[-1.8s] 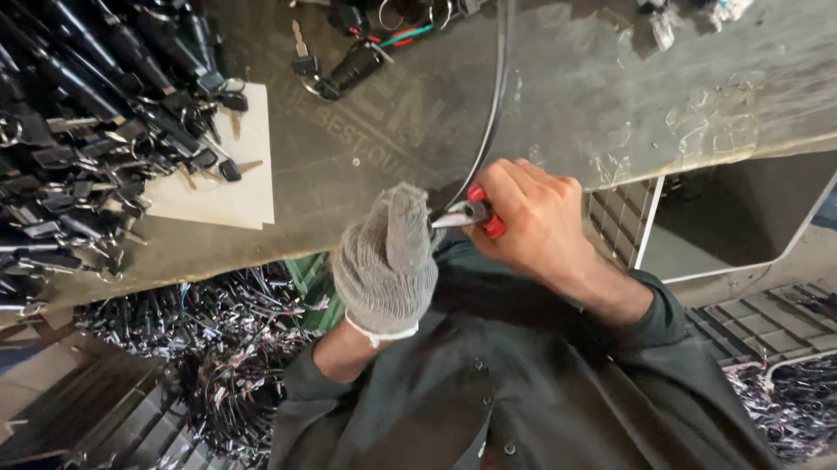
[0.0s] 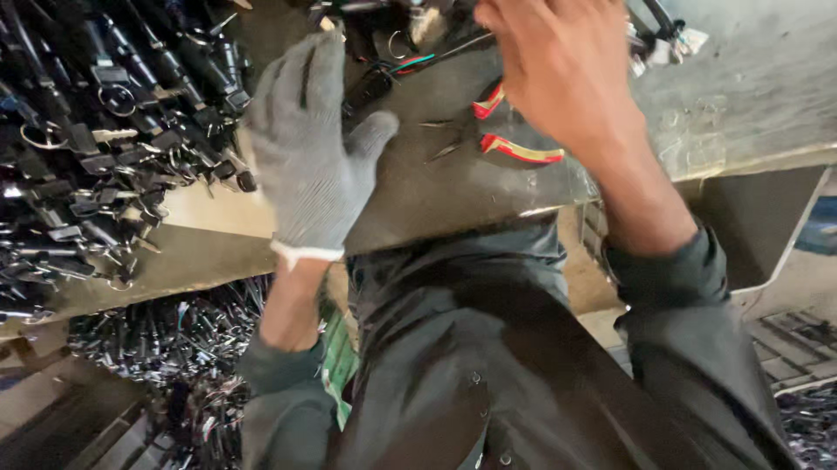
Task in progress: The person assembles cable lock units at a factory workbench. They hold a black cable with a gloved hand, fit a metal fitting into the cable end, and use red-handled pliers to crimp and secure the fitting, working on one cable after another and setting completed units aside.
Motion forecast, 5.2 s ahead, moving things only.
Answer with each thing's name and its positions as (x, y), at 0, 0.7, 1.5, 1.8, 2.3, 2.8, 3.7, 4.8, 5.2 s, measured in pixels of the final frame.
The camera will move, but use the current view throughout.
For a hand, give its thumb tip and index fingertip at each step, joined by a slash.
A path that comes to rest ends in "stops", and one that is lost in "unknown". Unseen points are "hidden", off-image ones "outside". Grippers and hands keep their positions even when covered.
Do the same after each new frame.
red-handled pliers: (487, 131) (487, 131) (487, 131) (487, 131) (487, 131) (487, 131) (487, 131) (528, 128) (469, 202)
black cable lock unit: hidden (511, 165) (370, 216) (575, 308) (392, 186) (365, 224) (385, 195) (451, 156) (500, 167)
left hand: (387, 129)/(318, 49) (431, 231)/(439, 207) (433, 252)/(449, 244) (547, 322)/(559, 301) (419, 199)/(426, 171) (450, 220)/(426, 202) (467, 257)/(473, 213) (424, 212)/(438, 185) (423, 244)/(422, 193)
right hand: (504, 39)/(505, 29) (509, 172)/(479, 184) (457, 248)/(475, 169) (775, 403)/(817, 268) (432, 224)/(424, 172) (461, 215)/(452, 170) (469, 241)/(444, 227) (486, 181)/(503, 144) (446, 196)/(463, 174)

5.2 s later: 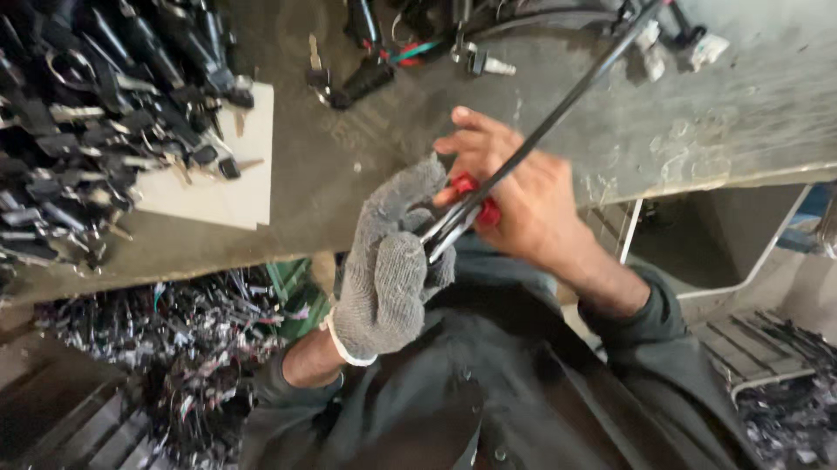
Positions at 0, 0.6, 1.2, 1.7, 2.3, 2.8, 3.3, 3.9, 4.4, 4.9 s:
red-handled pliers: (471, 209) (470, 215) (484, 214) (476, 221) (465, 200) (490, 143) stops
black cable lock unit: (504, 170) (456, 173) (493, 164) (520, 184) (502, 158) hidden hidden hidden hidden hidden
black cable lock unit: (416, 51) (416, 51) (416, 51) (416, 51) (416, 51) (416, 51) (362, 81) (347, 319) (355, 207) (545, 288)
left hand: (417, 248)/(419, 192) (458, 259)/(407, 184) (435, 227)/(425, 186) (460, 274)/(451, 193) (443, 226)/(408, 151) (390, 128)/(340, 37) (324, 116)/(295, 143) (410, 192)/(440, 190) (343, 223)/(390, 182) (505, 309)/(526, 283)
right hand: (444, 196)/(464, 175) (460, 215)/(470, 182) (476, 210)/(493, 194) (427, 212)/(473, 198) (433, 193)/(466, 167) (488, 68)/(483, 49) (549, 12)/outside (381, 324)/(381, 335) (415, 231)/(430, 192) outside/(690, 314)

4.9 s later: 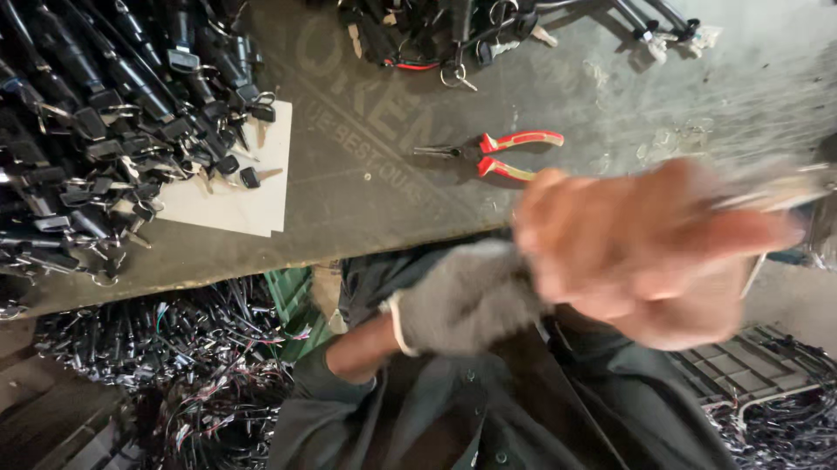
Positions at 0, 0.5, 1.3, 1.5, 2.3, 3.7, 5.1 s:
red-handled pliers: (487, 154) (487, 154) (487, 154) (487, 154) (487, 154) (465, 227) (468, 225)
black cable lock unit: (547, 281) (370, 179) (348, 224) (361, 201) (379, 178) (479, 180) (500, 178)
left hand: (509, 306)/(528, 283) (399, 194)/(396, 165) (442, 238)/(428, 202) (435, 221)/(412, 190) (438, 224)/(449, 208) (413, 246)/(406, 192) (443, 266)/(428, 201)
right hand: (817, 220)/(679, 292) (439, 217)/(455, 172) (457, 229)/(448, 197) (449, 217)/(438, 208) (444, 246)/(426, 217) (420, 216)/(459, 199) (435, 223)/(460, 202)

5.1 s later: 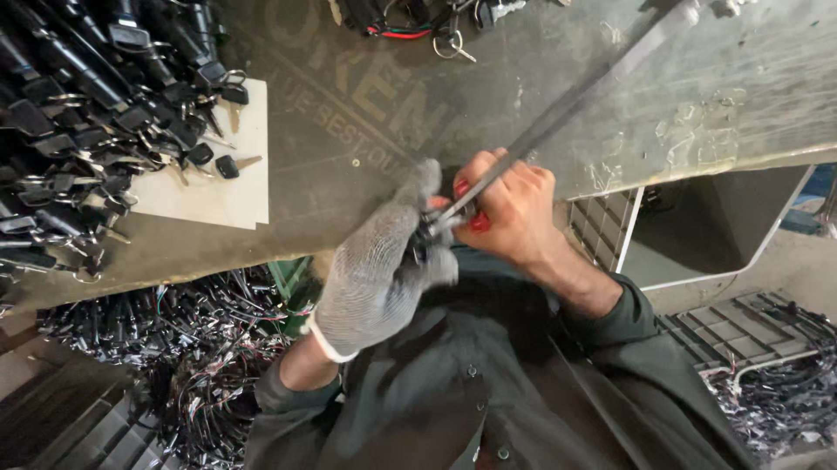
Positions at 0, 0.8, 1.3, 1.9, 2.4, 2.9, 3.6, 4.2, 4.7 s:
red-handled pliers: (468, 211) (488, 119) (514, 115) stops
black cable lock unit: (405, 30) (405, 30) (430, 89) (458, 156) (405, 336) (420, 268) (382, 154) (358, 239) (351, 210)
left hand: (440, 258)/(423, 190) (120, 192)/(68, 137) (367, 26)/outside (417, 227)/(423, 202) (389, 245)/(387, 247) (378, 235)/(381, 217) (396, 192)/(413, 175) (432, 223)/(408, 204) (445, 220)/(419, 183)
right hand: (432, 207)/(460, 185) (464, 117)/(484, 46) (495, 39)/(476, 9) (492, 131)/(494, 104) (411, 335)/(403, 317) (475, 308)/(452, 252) (481, 155)/(450, 149) (452, 200)/(438, 167) (444, 210)/(442, 176)

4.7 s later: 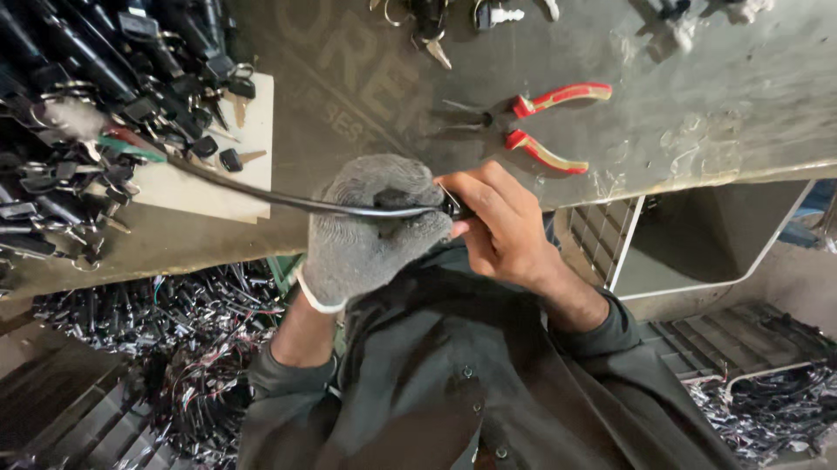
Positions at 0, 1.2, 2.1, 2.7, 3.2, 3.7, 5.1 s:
red-handled pliers: (519, 123) (519, 123) (473, 192) (468, 189) (474, 207) (461, 217) (493, 114)
black cable lock unit: (353, 210) (391, 146) (478, 158) (458, 156) (478, 159) (481, 148) hidden
left hand: (447, 224)/(422, 186) (432, 218)/(438, 201) (410, 241)/(415, 180) (452, 261)/(415, 172) (437, 231)/(406, 184) (426, 225)/(393, 169) (336, 175)/(260, 113)
right hand: (447, 213)/(446, 180) (441, 222)/(421, 177) (451, 192)/(462, 167) (464, 194)/(462, 163) (455, 202)/(481, 182) (437, 227)/(467, 197) (485, 64)/(463, 76)

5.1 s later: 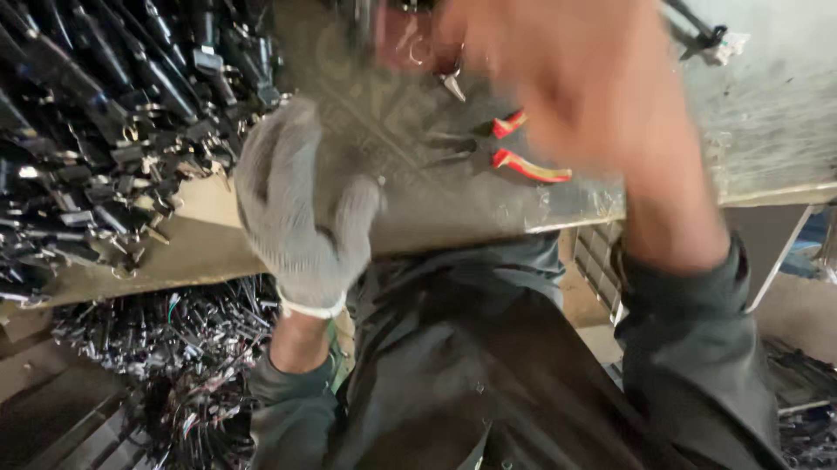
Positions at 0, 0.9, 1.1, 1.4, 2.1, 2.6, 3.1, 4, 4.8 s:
black cable lock unit: (438, 46) (399, 289) (390, 239) (475, 273) (450, 236) (384, 224) (371, 209) (382, 172) (390, 229)
left hand: (363, 191)/(305, 135) (425, 219)/(442, 194) (373, 255)/(384, 226) (481, 282)/(469, 253) (435, 235)/(461, 218) (437, 229)/(428, 203) (466, 233)/(446, 202) (439, 218)/(423, 184) (455, 264)/(457, 247)
right hand: (497, 97)/(479, 107) (418, 303)/(414, 268) (396, 263)/(421, 246) (523, 295)/(480, 261) (591, 109)/(547, 87) (471, 224)/(462, 179) (470, 225)/(465, 190) (449, 215)/(434, 200) (458, 271)/(431, 267)

